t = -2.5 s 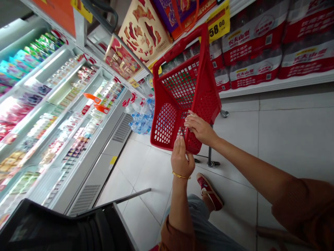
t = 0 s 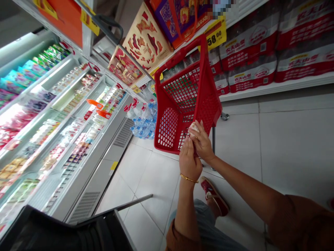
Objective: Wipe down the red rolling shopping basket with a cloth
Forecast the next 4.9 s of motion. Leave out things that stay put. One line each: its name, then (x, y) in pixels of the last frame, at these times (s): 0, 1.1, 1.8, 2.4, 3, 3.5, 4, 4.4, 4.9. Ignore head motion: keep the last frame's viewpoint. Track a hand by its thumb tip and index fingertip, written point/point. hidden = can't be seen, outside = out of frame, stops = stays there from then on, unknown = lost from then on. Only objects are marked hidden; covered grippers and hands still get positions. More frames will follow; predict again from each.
red rolling shopping basket: (186, 103) (189, 103) (189, 103) (190, 101) (192, 100) (192, 98) (196, 93) (197, 88) (199, 87)
small white cloth: (193, 129) (197, 110) (195, 122) (197, 133) (192, 143) (195, 143) (198, 134) (193, 125) (194, 129)
left hand: (194, 156)/(192, 137) (193, 158)/(192, 136) (194, 158)/(192, 137) (192, 157)/(192, 136) (187, 151)/(185, 139) (186, 149)/(184, 137) (196, 142)/(189, 128) (199, 140)/(190, 125) (202, 137)/(189, 122)
right hand: (192, 138)/(187, 130) (196, 114)/(190, 111) (196, 128)/(191, 122) (195, 145)/(195, 134) (194, 153)/(191, 146) (197, 152)/(193, 146) (198, 146)/(198, 137) (192, 138)/(193, 128) (194, 139)/(193, 130)

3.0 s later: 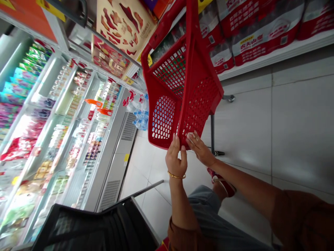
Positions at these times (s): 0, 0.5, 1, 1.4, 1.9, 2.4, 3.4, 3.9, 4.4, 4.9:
red rolling shopping basket: (182, 88) (181, 86) (184, 79) (185, 72) (189, 69) (189, 72) (193, 72) (194, 74) (195, 72) (196, 69)
small white cloth: (189, 137) (193, 136) (194, 127) (187, 119) (190, 121) (196, 123) (187, 112) (193, 117) (200, 120) (201, 123)
left hand: (182, 148)/(179, 135) (181, 146)/(178, 133) (191, 138)/(182, 123) (193, 136)/(182, 119) (197, 132)/(182, 116) (196, 133)/(181, 117) (200, 131)/(184, 118) (198, 131)/(183, 119) (196, 130)/(183, 119) (195, 128)/(184, 116)
right hand: (193, 147)/(187, 141) (197, 145)/(190, 140) (195, 140)/(193, 132) (187, 132)/(185, 123) (191, 132)/(188, 124) (200, 132)/(195, 125) (188, 129)/(186, 115) (193, 131)/(191, 119) (201, 132)/(197, 123) (204, 133)/(199, 125)

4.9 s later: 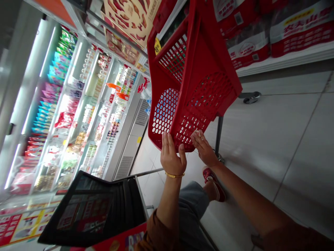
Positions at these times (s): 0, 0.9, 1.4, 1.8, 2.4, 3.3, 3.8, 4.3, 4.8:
small white cloth: (197, 135) (179, 121) (182, 125) (191, 128) (197, 131) (180, 123) (187, 126) (196, 131) (185, 125)
right hand: (199, 145)/(192, 138) (175, 138)/(173, 127) (181, 140)/(175, 130) (190, 141)/(186, 133) (198, 142)/(193, 136) (180, 136)/(172, 127) (188, 139)/(184, 132) (198, 141)/(191, 135) (185, 140)/(179, 132)

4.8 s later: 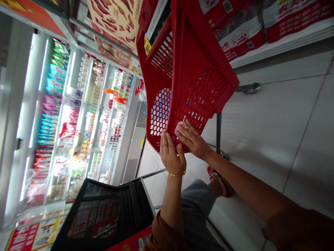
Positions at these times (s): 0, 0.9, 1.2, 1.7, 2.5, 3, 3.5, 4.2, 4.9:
red rolling shopping basket: (186, 77) (186, 79) (184, 81) stops
small white cloth: (182, 125) (185, 125) (187, 129) (188, 130) (169, 124) (176, 127) (181, 129) (192, 131) (164, 120)
left hand: (179, 145)/(168, 133) (173, 147)/(165, 135) (168, 148)/(161, 137) (171, 142)/(160, 130) stops
right hand: (183, 141)/(175, 133) (187, 136)/(179, 129) (191, 138)/(182, 132) (191, 139)/(182, 135) (172, 136)/(162, 128) (179, 138)/(169, 132) (186, 139)/(177, 134) (196, 139)/(188, 135) (166, 133)/(154, 125)

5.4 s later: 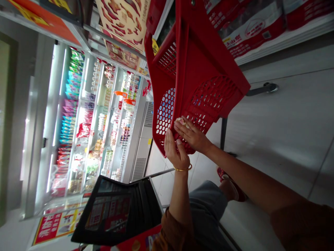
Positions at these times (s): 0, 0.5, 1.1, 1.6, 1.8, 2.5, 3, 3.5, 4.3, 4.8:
red rolling shopping basket: (193, 79) (193, 79) (193, 79) (193, 79) (193, 79) (191, 80) (185, 83) (182, 82) (182, 83) (187, 82)
small white cloth: (180, 121) (190, 125) (200, 125) (171, 119) (171, 118) (172, 109) (170, 107) (170, 107) (174, 117) (174, 118)
left hand: (178, 141)/(171, 130) (178, 141)/(171, 130) (178, 141)/(170, 130) (177, 141)/(170, 130) (177, 142)/(169, 130) (174, 144)/(167, 133) (174, 142)/(164, 131) (179, 135)/(171, 123) (174, 136)/(171, 121) (164, 131)/(154, 125)
right hand: (183, 135)/(173, 128) (193, 135)/(186, 129) (203, 136)/(196, 130) (175, 132)/(164, 126) (178, 131)/(165, 127) (175, 121)/(164, 118) (173, 121)/(165, 121) (173, 120)/(164, 119) (174, 133)/(165, 123) (175, 133)/(166, 124)

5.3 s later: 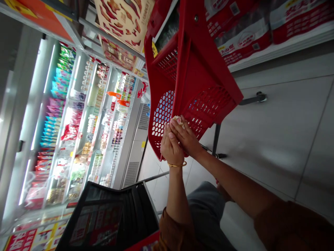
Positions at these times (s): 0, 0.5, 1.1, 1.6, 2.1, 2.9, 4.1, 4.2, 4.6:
red rolling shopping basket: (190, 85) (190, 85) (190, 86) (190, 85) (191, 86) (191, 86) (183, 88) (181, 90) (170, 98)
small white cloth: (176, 121) (186, 127) (192, 130) (194, 127) (176, 115) (194, 126) (173, 113) (172, 105) (169, 110)
left hand: (171, 135)/(170, 123) (170, 136)/(169, 124) (170, 135)/(168, 125) (170, 136)/(168, 125) (171, 136)/(170, 124) (169, 136)/(168, 125) (169, 141)/(169, 129) (168, 142)/(168, 130) (165, 146)/(166, 134)
right hand: (175, 135)/(167, 124) (187, 139)/(179, 133) (195, 140)/(187, 135) (194, 138)/(187, 133) (171, 131)/(164, 119) (192, 137)/(189, 130) (179, 125)/(166, 121) (180, 120)/(165, 117) (177, 122)/(162, 121)

